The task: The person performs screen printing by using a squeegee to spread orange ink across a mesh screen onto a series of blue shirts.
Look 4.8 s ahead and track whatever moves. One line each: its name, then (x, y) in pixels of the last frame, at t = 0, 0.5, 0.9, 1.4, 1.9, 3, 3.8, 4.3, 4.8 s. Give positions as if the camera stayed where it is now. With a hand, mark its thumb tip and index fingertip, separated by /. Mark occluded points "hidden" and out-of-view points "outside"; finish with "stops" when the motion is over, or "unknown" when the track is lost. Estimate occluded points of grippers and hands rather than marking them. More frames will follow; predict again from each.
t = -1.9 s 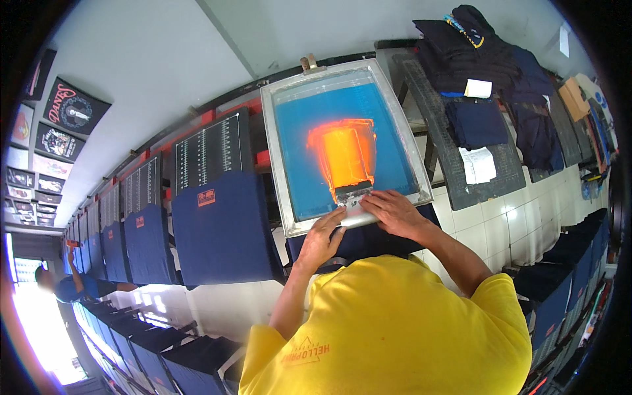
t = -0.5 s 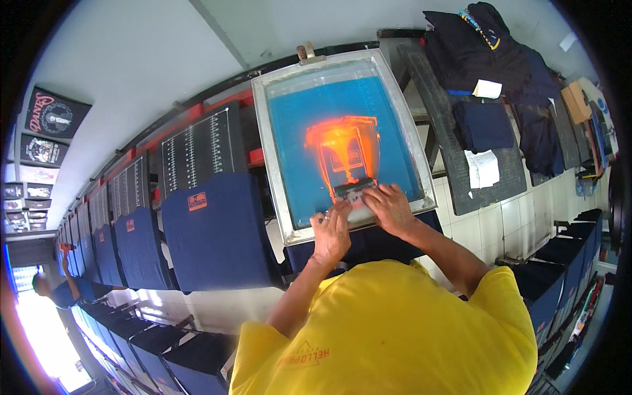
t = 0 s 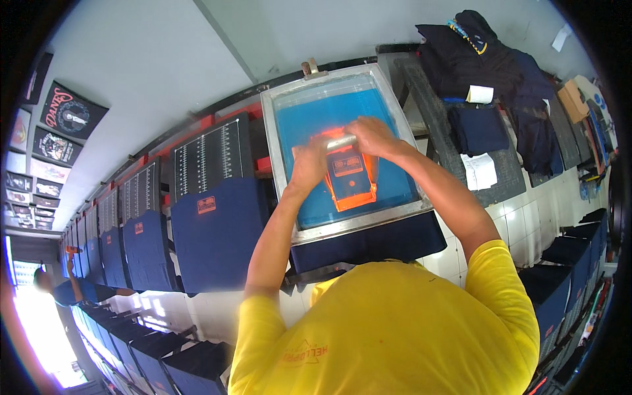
aluminium printing screen with blue mesh: (341, 148) (341, 148) (341, 148) (341, 148) (341, 149) (405, 164) (384, 160) (452, 142) (523, 140)
metal-handled squeegee: (340, 143) (345, 140) (356, 200) (357, 215) (354, 217) (375, 254) (321, 212) (365, 177) (449, 158)
left hand: (323, 142)/(328, 140) (323, 144)/(330, 135) (340, 221)/(348, 204) (339, 233)/(335, 213) (295, 214)/(281, 201) (299, 218)/(299, 198) (296, 145)/(304, 133) (366, 92)/(374, 86) (454, 80)/(456, 79)
right hand: (354, 142)/(352, 138) (364, 143)/(361, 135) (372, 210)/(366, 197) (379, 214)/(386, 191) (409, 180)/(422, 173) (459, 251)/(472, 238) (382, 267)/(404, 270) (407, 258)/(425, 273) (477, 241)/(485, 257)

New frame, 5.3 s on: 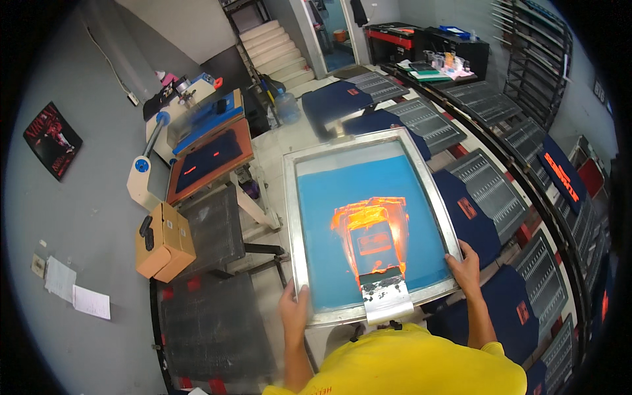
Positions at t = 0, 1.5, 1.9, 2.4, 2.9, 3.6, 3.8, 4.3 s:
aluminium printing screen with blue mesh: (368, 222) (339, 84) (324, 77) (320, 75) (329, 72) (342, 61) (347, 56) (368, 51)
metal-handled squeegee: (385, 296) (330, 123) (315, 110) (307, 102) (309, 93) (326, 81) (331, 76) (352, 67)
left hand: (304, 288)/(297, 278) (301, 98)/(304, 101) (294, 91)/(297, 94) (291, 88)/(293, 90) (297, 81)/(298, 82) (318, 66)/(322, 68) (325, 61)/(328, 63) (348, 55)/(352, 56)
right hand: (448, 256)/(455, 241) (374, 125)/(385, 123) (349, 109)/(360, 108) (337, 100)/(348, 99) (334, 92)/(344, 93) (346, 85)/(355, 87) (350, 80)/(358, 82) (368, 72)/(375, 74)

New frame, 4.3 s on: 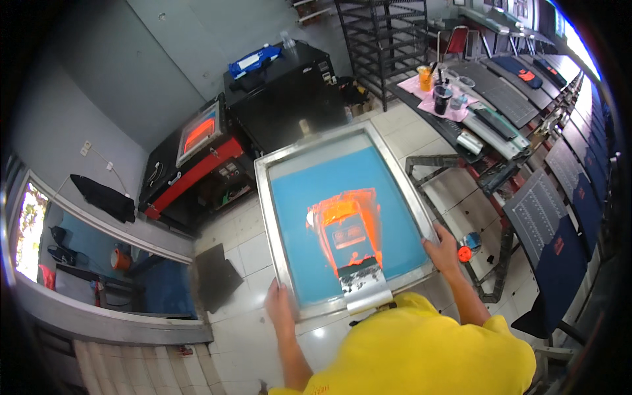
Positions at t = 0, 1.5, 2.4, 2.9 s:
aluminium printing screen with blue mesh: (344, 217) (298, 85) (289, 72) (290, 75)
metal-handled squeegee: (364, 286) (311, 111) (302, 87) (303, 89)
left hand: (283, 286)/(281, 277) (264, 113)/(261, 117) (267, 90)/(263, 95) (270, 100)/(261, 101)
right hand: (424, 241)/(433, 224) (351, 91)/(356, 86) (329, 71)/(332, 68) (329, 72)/(332, 67)

